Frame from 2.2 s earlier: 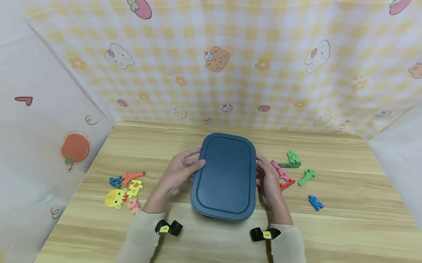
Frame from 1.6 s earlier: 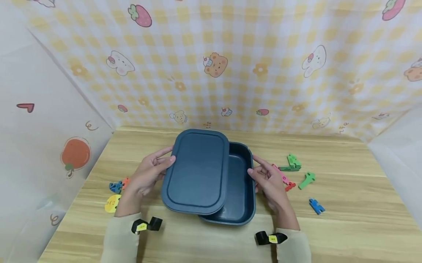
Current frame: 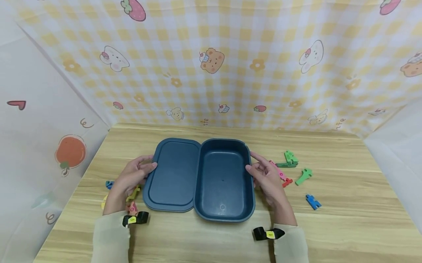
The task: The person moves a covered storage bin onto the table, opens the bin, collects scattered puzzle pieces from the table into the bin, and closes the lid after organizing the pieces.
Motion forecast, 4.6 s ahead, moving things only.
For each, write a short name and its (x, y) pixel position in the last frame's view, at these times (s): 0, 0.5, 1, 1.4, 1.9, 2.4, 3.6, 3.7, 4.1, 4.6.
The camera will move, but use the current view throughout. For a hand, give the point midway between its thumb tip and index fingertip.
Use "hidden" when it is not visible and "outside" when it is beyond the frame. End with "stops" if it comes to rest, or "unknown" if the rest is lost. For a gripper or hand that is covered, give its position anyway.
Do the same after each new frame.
left hand: (152, 160) (151, 167) (151, 167) (151, 158) (158, 156) (178, 156) (197, 162) stops
right hand: (247, 159) (247, 159) (247, 159) (247, 159) (247, 159) (248, 161) (249, 159) (249, 158) (261, 158) (272, 169)

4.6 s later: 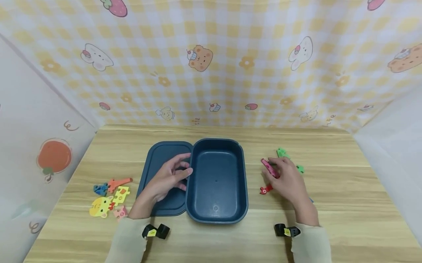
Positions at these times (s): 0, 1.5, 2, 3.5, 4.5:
long pink puzzle piece: (270, 168) (265, 161) (260, 156) (222, 171) (215, 170)
right hand: (264, 167) (263, 162) (258, 158) (218, 173) (211, 172)

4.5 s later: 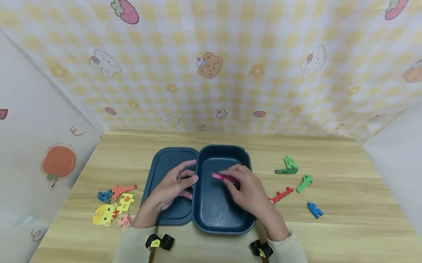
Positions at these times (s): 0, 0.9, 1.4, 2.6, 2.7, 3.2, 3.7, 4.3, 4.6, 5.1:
long red puzzle piece: (282, 195) (282, 195) (279, 201) (276, 199) (276, 198) (275, 198) (276, 195) (270, 189) (269, 181) (273, 173)
right hand: (218, 180) (259, 179) (273, 200) (272, 200) (272, 200) (271, 199) (272, 196) (264, 188) (262, 181) (267, 172)

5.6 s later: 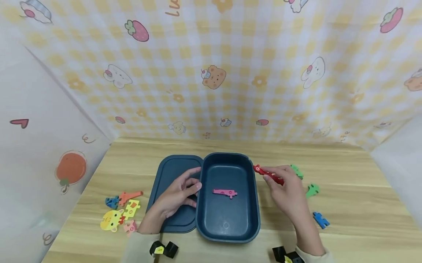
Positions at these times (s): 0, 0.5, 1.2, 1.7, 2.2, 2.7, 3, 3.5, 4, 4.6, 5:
long red puzzle piece: (268, 174) (251, 181) (238, 186) (232, 189) (234, 211) stops
right hand: (261, 173) (244, 179) (232, 186) (229, 188) (229, 187) (232, 183) (242, 179) (274, 175) (287, 179) (284, 183) (284, 184)

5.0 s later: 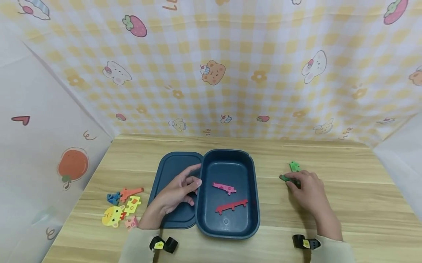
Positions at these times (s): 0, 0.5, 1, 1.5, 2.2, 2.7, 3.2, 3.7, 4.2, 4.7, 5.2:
long dark green puzzle piece: (289, 180) (289, 174) (288, 174) (283, 171) (271, 173) (252, 179) (241, 181) (234, 184) (225, 219) stops
right hand: (285, 181) (285, 175) (284, 174) (279, 172) (265, 174) (245, 178) (237, 182) (230, 186) (229, 188) (227, 188) (243, 186)

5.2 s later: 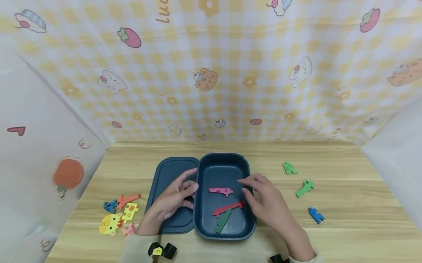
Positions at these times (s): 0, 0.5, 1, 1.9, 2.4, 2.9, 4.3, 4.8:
bright blue puzzle piece: (316, 215) (316, 215) (316, 215) (315, 215) (314, 212) (311, 210) (291, 191) (281, 190)
right hand: (239, 187) (262, 187) (282, 200) (309, 215) (312, 214) (310, 211) (286, 192) (276, 190)

